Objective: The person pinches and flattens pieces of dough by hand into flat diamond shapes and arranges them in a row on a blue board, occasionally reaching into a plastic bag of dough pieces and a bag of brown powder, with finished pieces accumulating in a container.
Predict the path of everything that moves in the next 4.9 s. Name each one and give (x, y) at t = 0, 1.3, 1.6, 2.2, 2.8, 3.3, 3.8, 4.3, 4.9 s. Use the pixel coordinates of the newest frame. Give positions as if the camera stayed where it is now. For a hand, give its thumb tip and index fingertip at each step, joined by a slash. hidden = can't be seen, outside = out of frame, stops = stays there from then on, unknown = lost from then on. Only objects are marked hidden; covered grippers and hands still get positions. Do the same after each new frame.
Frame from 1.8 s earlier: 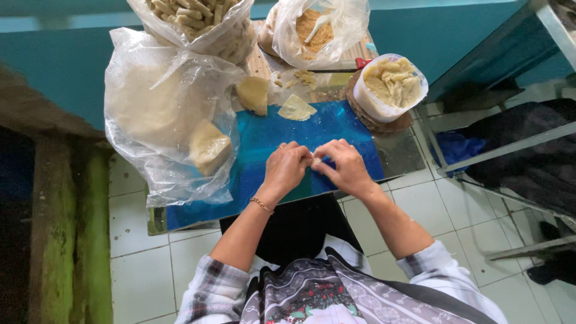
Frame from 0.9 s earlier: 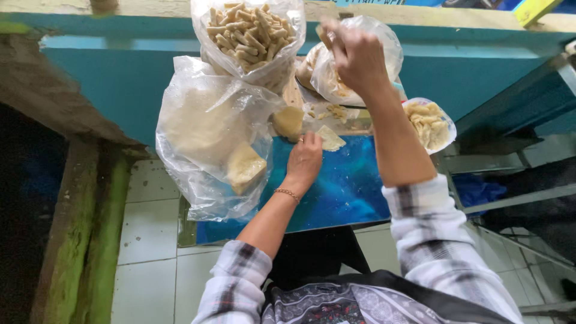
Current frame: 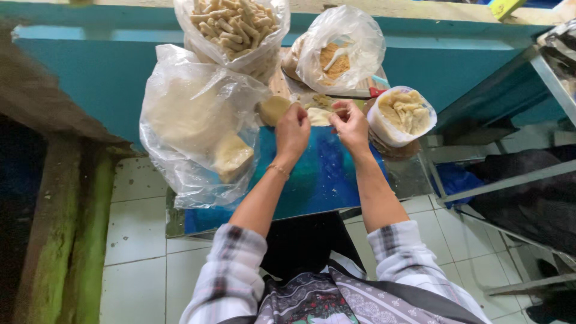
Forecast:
thin pale dough wrapper: (319, 116) (306, 176) (304, 173) (309, 177) stops
small white plastic spoon: (336, 57) (336, 57) (336, 57) hidden hidden hidden hidden hidden (342, 70)
left hand: (306, 115)/(305, 114) (294, 192)/(296, 183) (294, 191)/(296, 183) (294, 194)/(295, 189) stops
right hand: (329, 116)/(332, 109) (329, 173)/(308, 160) (311, 198)/(304, 173) (326, 60)/(331, 56) (333, 73)/(329, 65) (340, 52)/(339, 52) (349, 56)/(351, 56) (338, 51)/(340, 53) (349, 60)/(352, 63)

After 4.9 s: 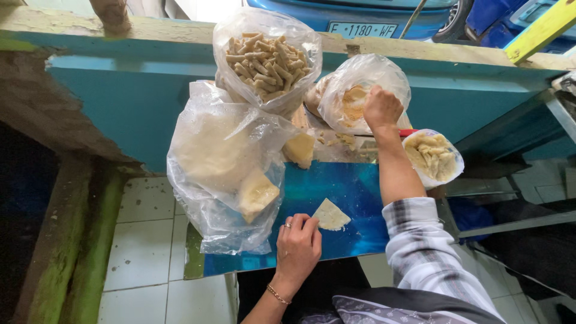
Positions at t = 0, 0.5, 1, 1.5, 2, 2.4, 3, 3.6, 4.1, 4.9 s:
thin pale dough wrapper: (330, 216) (330, 216) (329, 213) (328, 213) (328, 214) (329, 214) (324, 211) (325, 211) (322, 205) (325, 215)
small white plastic spoon: (359, 103) (364, 102) (342, 196) (335, 206) (346, 199) (362, 101) (357, 115) stops
left hand: (315, 228)/(316, 223) (311, 223)/(313, 218) (306, 217)/(310, 212) (309, 223)/(319, 208) (310, 226)/(318, 213) (314, 226)/(320, 210) (306, 211)/(302, 211) (314, 223)/(317, 209) (313, 211)/(312, 211) (317, 219)/(313, 220)
right hand: (367, 94)/(369, 96) (377, 97)/(375, 101) (351, 192)/(349, 192) (340, 205)/(339, 200) (353, 199)/(352, 197) (369, 100)/(368, 100) (334, 212)/(338, 209) (329, 223)/(330, 204) (317, 212)/(321, 208) (322, 218)/(327, 215)

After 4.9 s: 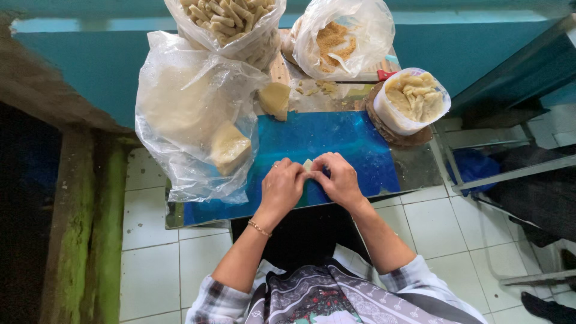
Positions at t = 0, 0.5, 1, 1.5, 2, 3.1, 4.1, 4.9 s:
thin pale dough wrapper: (308, 167) (308, 167) (308, 141) (276, 16) hidden hidden hidden hidden
clear plastic bag of small dough rolls: (229, 24) (229, 24) (229, 24) (229, 24) (229, 24) (229, 24) (229, 24) (228, 7)
left hand: (306, 174)/(302, 175) (306, 171)/(304, 170) (292, 160)/(293, 158) (298, 160)/(297, 158) (305, 163)/(304, 160) (312, 168)/(313, 167) (308, 163)/(309, 164) (306, 163)/(306, 163)
right hand: (310, 173)/(315, 169) (316, 171)/(310, 159) (316, 143)/(311, 133) (279, 26)/(275, 12) (239, 2)/outside (252, 27)/(245, 7) (255, 16)/(243, 0) outside/(276, 5)

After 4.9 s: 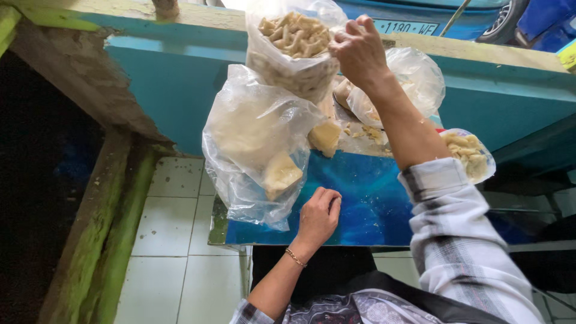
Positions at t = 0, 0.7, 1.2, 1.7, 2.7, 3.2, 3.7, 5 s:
clear plastic bag of small dough rolls: (294, 50) (291, 56) (310, 48) (309, 74) stops
small wedge-shaped stack of dough wrappers: (325, 137) (325, 137) (325, 137) (325, 137) (316, 126) (321, 178) (325, 183) (328, 183)
left hand: (338, 199)/(338, 199) (268, 41)/(243, 45) outside (268, 37)/(244, 13) (319, 197)/(322, 188) (308, 183)/(302, 169) (314, 201)/(310, 180) (325, 202)/(322, 186)
right hand: (338, 49)/(333, 52) (321, 25)/(315, 26) (356, 13)/(351, 6) (350, 41)/(363, 30) (313, 127)/(313, 118) (329, 195)/(327, 177) (326, 190)/(326, 183) (375, 170)/(371, 163)

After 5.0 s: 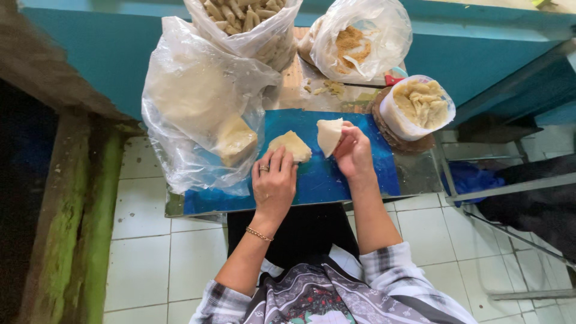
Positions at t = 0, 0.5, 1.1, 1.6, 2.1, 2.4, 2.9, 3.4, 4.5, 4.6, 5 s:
thin pale dough wrapper: (329, 134) (337, 135) (341, 129) (323, 164) (323, 166) (323, 166) (320, 167) stops
small wedge-shaped stack of dough wrappers: (290, 147) (290, 149) (286, 117) stops
left hand: (294, 167)/(289, 151) (287, 146)/(275, 136) (280, 114)/(275, 95) (305, 175)/(306, 169) (306, 178)/(307, 171) (306, 179)/(307, 172) (308, 180)/(306, 173) (310, 181)/(308, 175) (312, 183)/(308, 181) (311, 181)/(308, 179) (304, 174)/(303, 170)
right hand: (345, 130)/(341, 124) (353, 133)/(346, 124) (345, 134)/(343, 126) (378, 144)/(380, 131) (417, 135)/(420, 131) (419, 143)/(419, 127) (338, 159)/(320, 147) (335, 188)/(334, 164) (347, 58)/(342, 58) (345, 55)/(340, 52) (369, 80)/(365, 75)

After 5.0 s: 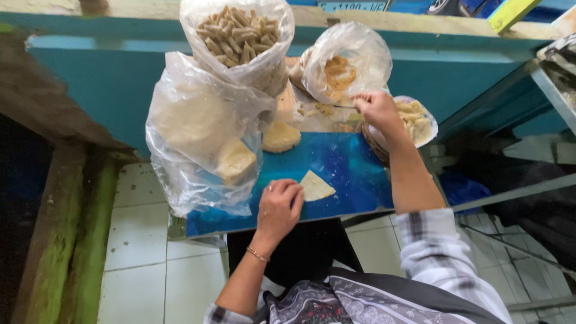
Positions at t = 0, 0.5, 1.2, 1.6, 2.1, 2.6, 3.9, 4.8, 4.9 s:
small white plastic spoon: (347, 96) (317, 180) (351, 100) (344, 85) stops
left hand: (301, 193)/(300, 189) (302, 197)/(310, 183) (300, 201)/(299, 191) (294, 193)/(292, 192) (292, 190)/(287, 189) (305, 202)/(305, 196) (307, 192)/(303, 192) (309, 184)/(307, 182) (307, 182)/(309, 181)
right hand: (356, 102)/(352, 98) (326, 184)/(318, 177) (360, 108)/(362, 109) (341, 127)/(342, 124) (320, 187)/(326, 182) (313, 202)/(316, 188) (314, 195)/(315, 191) (317, 183)/(314, 178) (320, 186)/(315, 176)

